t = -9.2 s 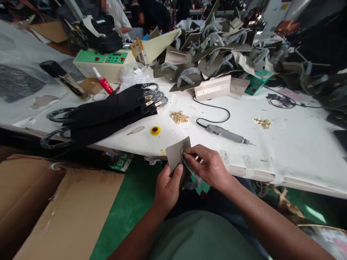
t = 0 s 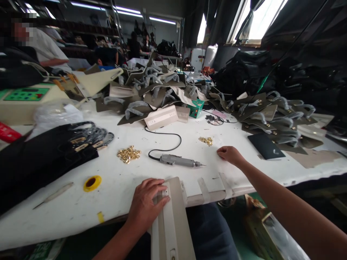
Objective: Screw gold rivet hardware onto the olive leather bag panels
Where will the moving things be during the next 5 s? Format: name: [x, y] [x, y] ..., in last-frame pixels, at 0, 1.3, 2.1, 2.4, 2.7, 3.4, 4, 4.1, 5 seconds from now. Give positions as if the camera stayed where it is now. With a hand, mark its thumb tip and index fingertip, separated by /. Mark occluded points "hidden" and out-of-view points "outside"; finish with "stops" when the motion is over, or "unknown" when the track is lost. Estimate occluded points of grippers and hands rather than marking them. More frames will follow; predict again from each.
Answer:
olive leather panel with wrapped handle: [171, 222] [170, 205] [172, 238] [171, 236] [171, 234] [173, 232] stops
gray corded electric screwdriver: [179, 161] [179, 161] [179, 161] [179, 161] [179, 161] [179, 161] [183, 153] [185, 158] [165, 172]

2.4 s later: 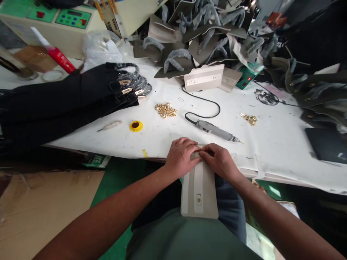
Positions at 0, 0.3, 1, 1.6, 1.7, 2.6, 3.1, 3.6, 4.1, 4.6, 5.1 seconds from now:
olive leather panel with wrapped handle: [198, 184] [199, 183] [200, 182] [200, 181] [200, 181] [199, 181] [199, 183] [199, 182] [196, 171] [201, 163] [219, 176]
gray corded electric screwdriver: [216, 131] [216, 131] [216, 131] [239, 119] [250, 124] [232, 130] [228, 132] [226, 126] [226, 151] [223, 131] [296, 160]
left hand: [201, 159]/[200, 151] [201, 159]/[201, 150] [200, 159]/[200, 151] [201, 159]/[200, 152] [201, 159]/[200, 151] [201, 159]/[200, 153] [201, 157]/[199, 154] [201, 158]/[200, 153] [197, 159]/[199, 147] [199, 163]/[196, 151] [210, 158]/[203, 151]
right hand: [202, 152]/[202, 154] [201, 152]/[202, 154] [212, 143]/[211, 145] [240, 124]/[229, 125] [246, 125]/[234, 127] [207, 134]/[211, 146] [202, 139]/[208, 144] [200, 138]/[206, 144] [192, 150]/[201, 149] [213, 133]/[212, 129] [229, 167]/[218, 160]

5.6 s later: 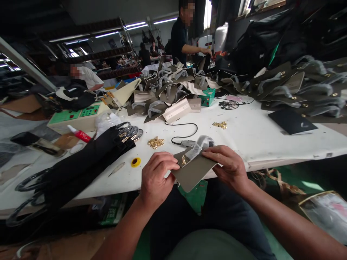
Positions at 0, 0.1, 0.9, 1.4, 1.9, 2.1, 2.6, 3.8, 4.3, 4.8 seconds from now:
olive leather panel with wrapped handle: [194, 166] [194, 167] [187, 184] [186, 191] [180, 184] [186, 189] [176, 160] [182, 163] [188, 164] [187, 173]
left hand: [175, 166]/[179, 169] [173, 166]/[178, 170] [170, 175]/[180, 180] [180, 176]/[170, 160] [171, 174]/[182, 169] [180, 176]/[187, 175] [178, 176]/[183, 169] [177, 169]/[180, 163] [179, 178]/[180, 163] [176, 166]/[179, 157]
right hand: [210, 160]/[202, 156] [211, 160]/[204, 156] [183, 181]/[180, 173] [191, 192]/[190, 177] [186, 187]/[185, 190] [191, 181]/[191, 187] [188, 173]/[186, 171] [194, 179]/[188, 167] [205, 158]/[205, 145] [204, 171]/[201, 157]

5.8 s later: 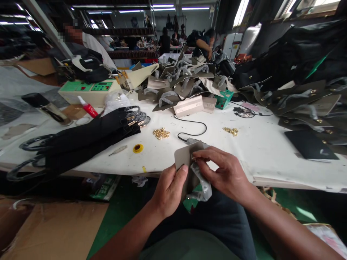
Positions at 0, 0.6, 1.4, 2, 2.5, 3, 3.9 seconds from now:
olive leather panel with wrapped handle: [191, 170] [191, 171] [191, 188] [194, 171] [288, 159] hidden hidden
left hand: [186, 165]/[195, 165] [187, 167]/[192, 164] [190, 169]/[197, 175] [184, 152]/[182, 148] unknown
right hand: [199, 163]/[193, 157] [196, 162]/[195, 164] [201, 171]/[196, 170] [220, 184]/[205, 181] [308, 146]/[297, 146] [224, 129]/[223, 129] [186, 106]/[185, 103]

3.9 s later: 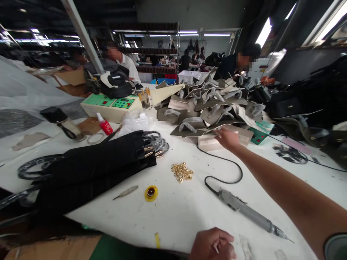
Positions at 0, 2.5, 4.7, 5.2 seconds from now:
olive leather panel with wrapped handle: [217, 139] [202, 254] hidden outside
right hand: [216, 137]/[215, 132] [208, 225]/[206, 217] unknown

